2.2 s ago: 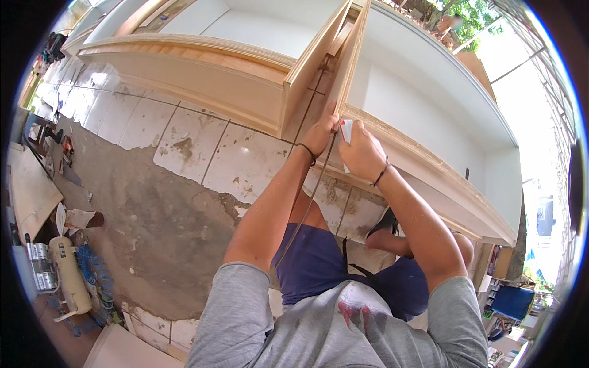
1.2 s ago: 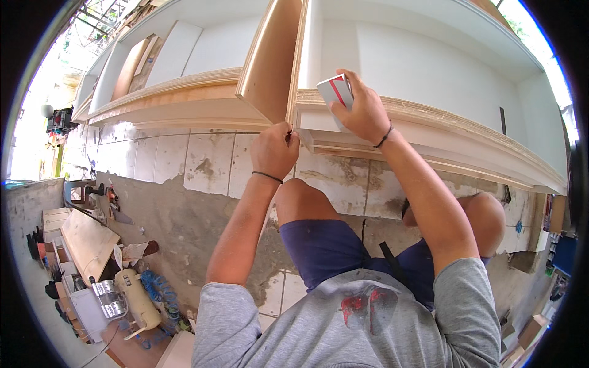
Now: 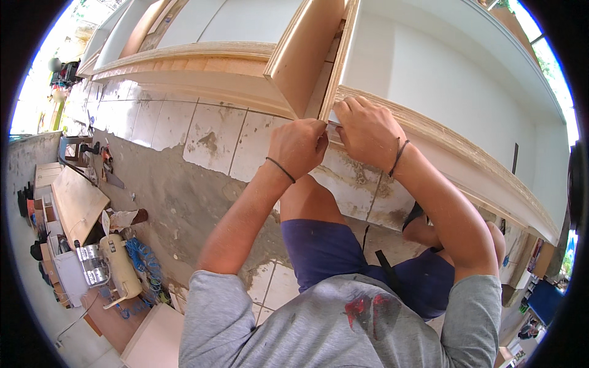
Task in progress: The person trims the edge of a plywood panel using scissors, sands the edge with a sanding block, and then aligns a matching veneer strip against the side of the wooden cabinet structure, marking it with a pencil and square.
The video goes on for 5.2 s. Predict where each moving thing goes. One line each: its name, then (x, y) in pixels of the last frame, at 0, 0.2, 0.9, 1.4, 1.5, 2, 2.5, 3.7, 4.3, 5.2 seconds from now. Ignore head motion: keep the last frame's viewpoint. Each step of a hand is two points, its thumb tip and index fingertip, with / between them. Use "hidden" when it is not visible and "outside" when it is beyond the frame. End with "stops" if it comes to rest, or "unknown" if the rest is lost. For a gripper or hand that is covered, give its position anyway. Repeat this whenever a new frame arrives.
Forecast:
white and red sanding block: (335, 117) (335, 118) (334, 122) (412, 167) (428, 178) (489, 229) (491, 266) (527, 247) (506, 232) hidden
short veneer offcut strip: hidden hidden hidden hidden hidden (332, 156) (390, 209) stops
left hand: (321, 134)/(317, 136) (320, 133)/(316, 134) (300, 144)/(299, 142) (286, 126)/(290, 115) (281, 126)/(283, 116) (361, 168)/(359, 142) (487, 162)/(491, 132) (492, 177)/(484, 153) (497, 182)/(499, 155) (512, 189)/(514, 173)
right hand: (340, 127)/(344, 115) (338, 128)/(345, 116) (340, 128)/(345, 115) (341, 123)/(345, 114) (344, 129)/(346, 113) (502, 222)/(502, 210) (505, 257)/(503, 256) (521, 230)/(531, 215) (507, 229)/(514, 220) (489, 252)/(493, 251)

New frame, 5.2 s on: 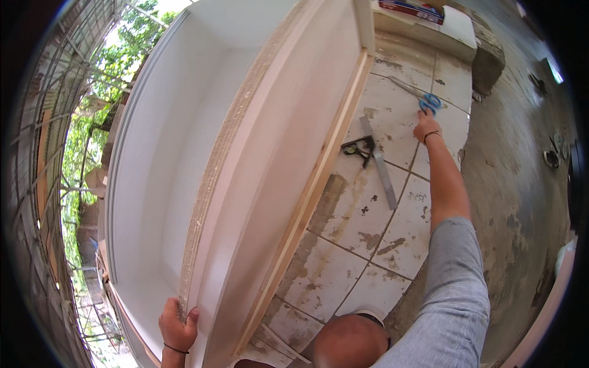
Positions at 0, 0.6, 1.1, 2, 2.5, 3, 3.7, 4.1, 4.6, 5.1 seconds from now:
blue-handled scissors: (424, 100) hidden hidden outside outside outside hidden hidden hidden hidden
combination square with steel ruler: (374, 156) (374, 156) (344, 250) outside outside outside hidden hidden hidden hidden
left hand: (198, 308)/(182, 305) (221, 290)/(209, 279) (228, 276)/(213, 260) outside outside outside outside outside outside outside
right hand: (420, 126)/(420, 112) (383, 162)/(394, 158) (333, 232)/(340, 221) outside outside outside/(262, 366) outside outside outside outside

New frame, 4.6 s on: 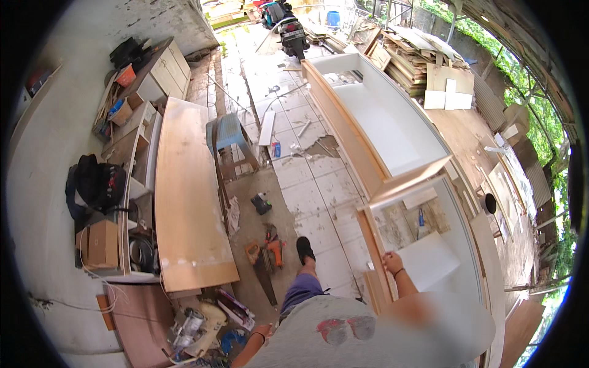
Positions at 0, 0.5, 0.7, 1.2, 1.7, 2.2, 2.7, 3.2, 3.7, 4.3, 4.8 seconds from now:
long veneer strip with dark backing: hidden (275, 31) (275, 31) (275, 31) (275, 31) (275, 31) (302, 36) (311, 31) (327, 29) (320, 21) (265, 97)
left hand: (273, 326)/(270, 325) (260, 199)/(262, 206) (258, 191)/(256, 199) (255, 155)/(252, 159) (263, 63)/(261, 67) (277, 38)/(273, 39) (284, 34)/(285, 30) (296, 27)/(296, 23) (313, 19)/(317, 16) (329, 11)/(336, 10) (315, 70)/(315, 77)
right hand: (383, 254)/(382, 254) (374, 247)/(376, 246) (368, 217)/(370, 221) (317, 81)/(319, 84) (332, 114)/(335, 117) (311, 57)/(313, 60) (272, 98)/(273, 102) (281, 65)/(280, 69) (283, 56)/(286, 61) (298, 50)/(307, 55) (247, 98)/(252, 106)

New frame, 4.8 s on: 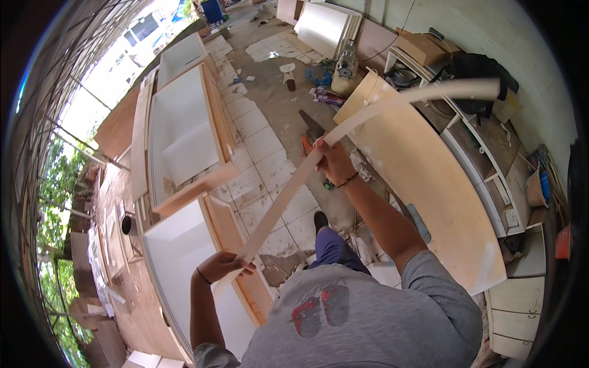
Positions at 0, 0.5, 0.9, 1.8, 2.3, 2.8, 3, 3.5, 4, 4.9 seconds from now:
long veneer strip with dark backing: (304, 172) (281, 128) (268, 107) (227, 85) (211, 73) (215, 101) (224, 120) (216, 127) (221, 139) (220, 135)
left hand: (244, 261)/(250, 264) (243, 168)/(250, 175) (236, 129)/(242, 135) (214, 127)/(203, 127) (214, 112)/(203, 118) (214, 121)/(204, 125) (213, 126)/(205, 130) (212, 125)/(204, 129) (227, 157)/(237, 163) (233, 173)/(238, 179)
right hand: (316, 141)/(312, 145) (301, 67)/(297, 72) (268, 53)/(265, 55) (222, 32)/(221, 34) (194, 32)/(193, 34) (196, 65)/(194, 68) (206, 77)/(209, 77) (212, 114)/(204, 122) (215, 120)/(209, 128) (205, 100)/(203, 102)

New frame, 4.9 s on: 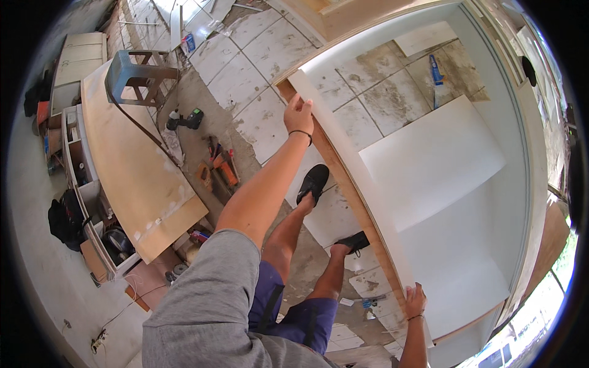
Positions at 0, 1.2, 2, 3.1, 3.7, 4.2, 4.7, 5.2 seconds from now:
long veneer strip with dark backing: (375, 204) (372, 194) (369, 190) (370, 187) (371, 187) (371, 192) stops
left hand: (307, 101)/(298, 94) (317, 105)/(306, 95) (319, 104)/(308, 96) (317, 104)/(307, 95) (320, 101)/(308, 96) (318, 101)/(307, 94) (328, 97)/(303, 93) (328, 90)/(299, 87)
right hand: (407, 288)/(414, 282) (373, 224)/(393, 208) stops

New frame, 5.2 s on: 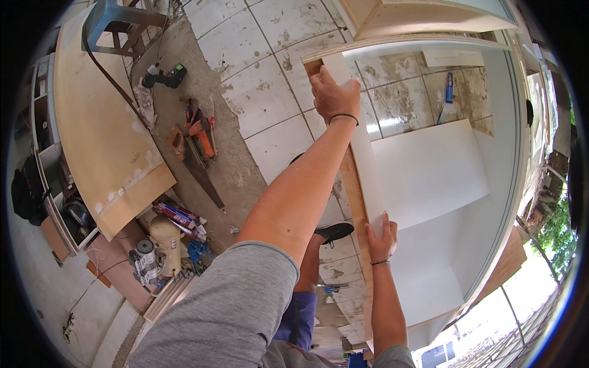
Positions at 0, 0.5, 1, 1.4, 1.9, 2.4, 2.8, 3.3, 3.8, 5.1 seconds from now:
long veneer strip with dark backing: (373, 202) (373, 203) (373, 201) (374, 203) (372, 201) (373, 200) (374, 200) (371, 207) (370, 220) (371, 253)
left hand: (356, 83)/(323, 69) (356, 83)/(323, 69) (357, 80)/(322, 67) (355, 79)/(322, 66) (355, 79)/(323, 66) (354, 80)/(322, 67) (354, 79)/(321, 66) (346, 71)/(306, 57) (334, 59)/(299, 53) (348, 214)/(369, 209)
right hand: (366, 226)/(385, 212) (367, 225)/(384, 212) (367, 225)/(385, 213) (367, 225)/(383, 212) (367, 226)/(384, 213) (366, 226)/(383, 214) (366, 226)/(383, 214) (362, 222)/(378, 210) (363, 243)/(379, 233) (361, 227)/(372, 217)

